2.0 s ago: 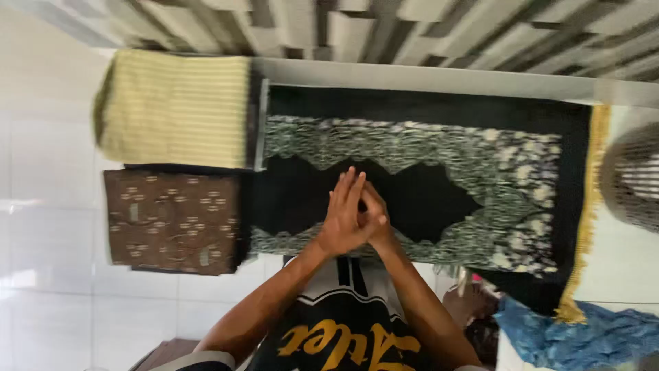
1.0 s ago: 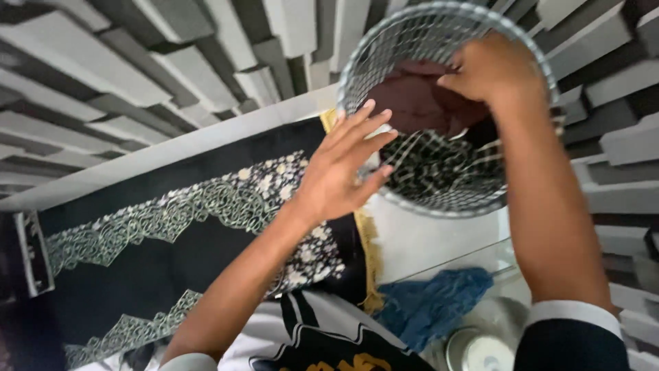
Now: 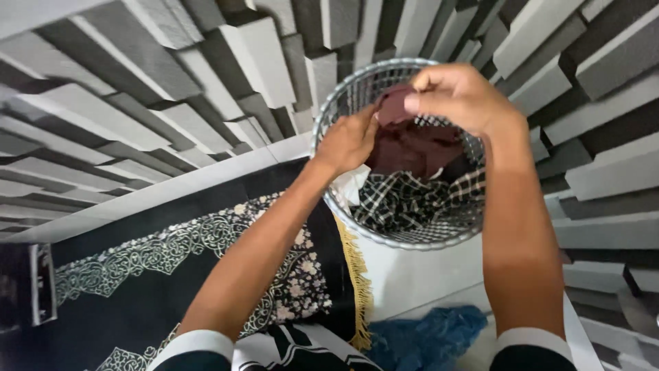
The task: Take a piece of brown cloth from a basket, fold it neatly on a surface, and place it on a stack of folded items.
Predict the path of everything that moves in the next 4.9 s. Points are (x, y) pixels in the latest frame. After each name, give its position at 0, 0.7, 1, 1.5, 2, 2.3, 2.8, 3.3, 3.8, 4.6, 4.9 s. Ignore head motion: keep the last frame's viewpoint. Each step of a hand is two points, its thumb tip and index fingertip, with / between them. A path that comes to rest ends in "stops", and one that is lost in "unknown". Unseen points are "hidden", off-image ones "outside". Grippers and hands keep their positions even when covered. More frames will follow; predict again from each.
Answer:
maroon-brown cloth: (410, 136) (355, 8) outside outside outside outside outside (128, 226) (136, 214) (66, 319) (6, 324)
left hand: (377, 119)/(380, 109) outside outside outside outside outside outside outside (81, 231)/(83, 232) outside outside
right hand: (407, 104)/(416, 108) (436, 44)/(430, 44) outside outside (130, 144)/(119, 131) (31, 94)/(1, 38) (71, 45)/(91, 54) (189, 166)/(203, 160) (176, 193)/(193, 187) (222, 288)/(225, 275) (216, 241)/(218, 225)

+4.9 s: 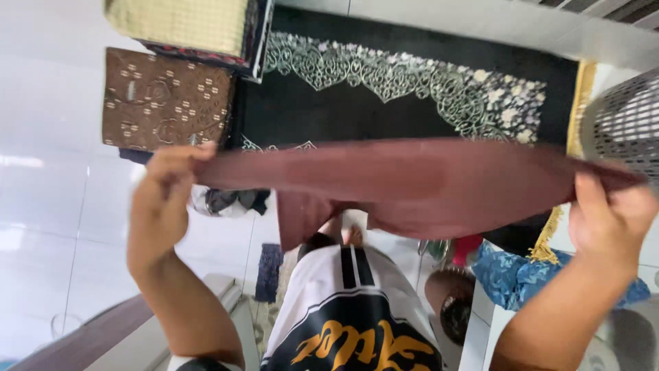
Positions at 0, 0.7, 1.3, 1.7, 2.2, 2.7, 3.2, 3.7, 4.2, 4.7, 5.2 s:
maroon-brown cloth: (396, 185) (425, 143) (531, 148) outside hidden outside outside (463, 8) (380, 209) (352, 191) (359, 176)
left hand: (183, 171)/(193, 177) outside unknown
right hand: (580, 173)/(586, 157) outside unknown

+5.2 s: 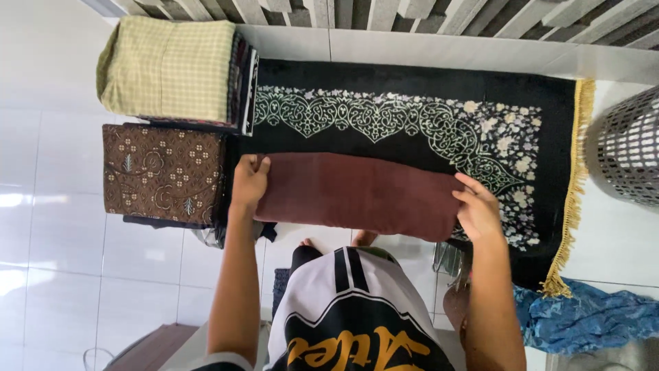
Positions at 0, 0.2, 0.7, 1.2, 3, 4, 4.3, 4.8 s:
maroon-brown cloth: (355, 194) (350, 203) (350, 241) (357, 256) (512, 357) (407, 311) (401, 299) (398, 312)
left hand: (264, 158)/(262, 162) (253, 191)/(238, 188) (247, 241)/(246, 233) (248, 244)/(245, 241) unknown
right hand: (450, 192)/(454, 175) (457, 203)/(457, 194) (460, 250)/(460, 236) (487, 267)/(491, 256) unknown

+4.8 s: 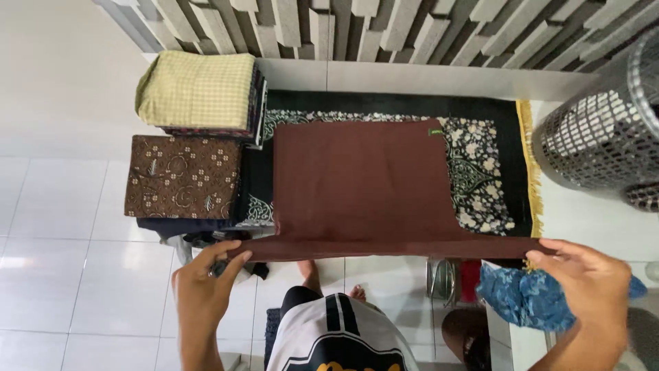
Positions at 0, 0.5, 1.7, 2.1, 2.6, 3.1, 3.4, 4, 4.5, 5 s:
maroon-brown cloth: (366, 191) (385, 169) outside outside (471, 7) (448, 77) (439, 83) (362, 56) (400, 15) outside
left hand: (247, 255)/(238, 246) (238, 139)/(227, 130) outside outside outside outside outside outside outside outside
right hand: (532, 252)/(546, 240) (611, 138)/(627, 127) outside outside outside outside outside outside outside outside

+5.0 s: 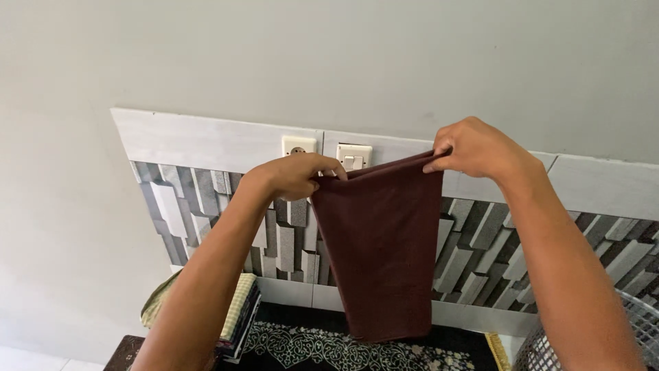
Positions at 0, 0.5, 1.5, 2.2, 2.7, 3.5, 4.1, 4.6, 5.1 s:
maroon-brown cloth: (383, 247) (372, 260) (309, 230) (311, 254) (298, 231) (375, 366) outside outside (373, 343)
left hand: (314, 184)/(344, 183) (314, 172)/(320, 161) (257, 148)/(257, 147) (243, 172)/(244, 169) (291, 199)/(280, 190) outside outside (285, 364)/(285, 363) (270, 304)/(273, 301)
right hand: (428, 171)/(441, 169) (431, 171)/(440, 173) (369, 174)/(394, 162) (362, 173)/(384, 164) (370, 169)/(370, 165) (482, 333)/(471, 330) outside outside (514, 363)/outside

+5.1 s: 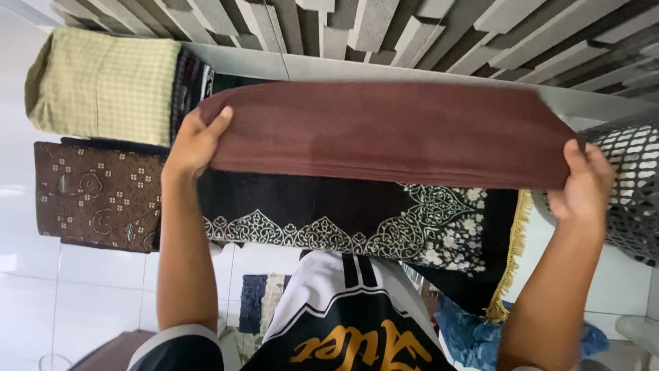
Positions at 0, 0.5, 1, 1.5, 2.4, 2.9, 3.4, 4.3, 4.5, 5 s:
maroon-brown cloth: (386, 134) (353, 169) (345, 170) (345, 170) (349, 170) (350, 167) (362, 146) (340, 160) stops
left hand: (231, 108)/(237, 98) (234, 208)/(222, 201) (324, 179)/(312, 152) (269, 173)/(240, 154) (259, 137)/(259, 111) (238, 145)/(223, 132) (194, 205)/(210, 195) (308, 187)/(303, 161) (243, 168)/(224, 146) (256, 141)/(249, 117)
right hand: (569, 143)/(572, 152) (472, 201)/(486, 195) (343, 193)/(348, 163) (431, 165)/(457, 146) (444, 141)/(444, 116) (489, 146)/(481, 146) (506, 213)/(503, 205) (380, 191)/(383, 162) (467, 161)/(485, 143) (415, 136)/(423, 116)

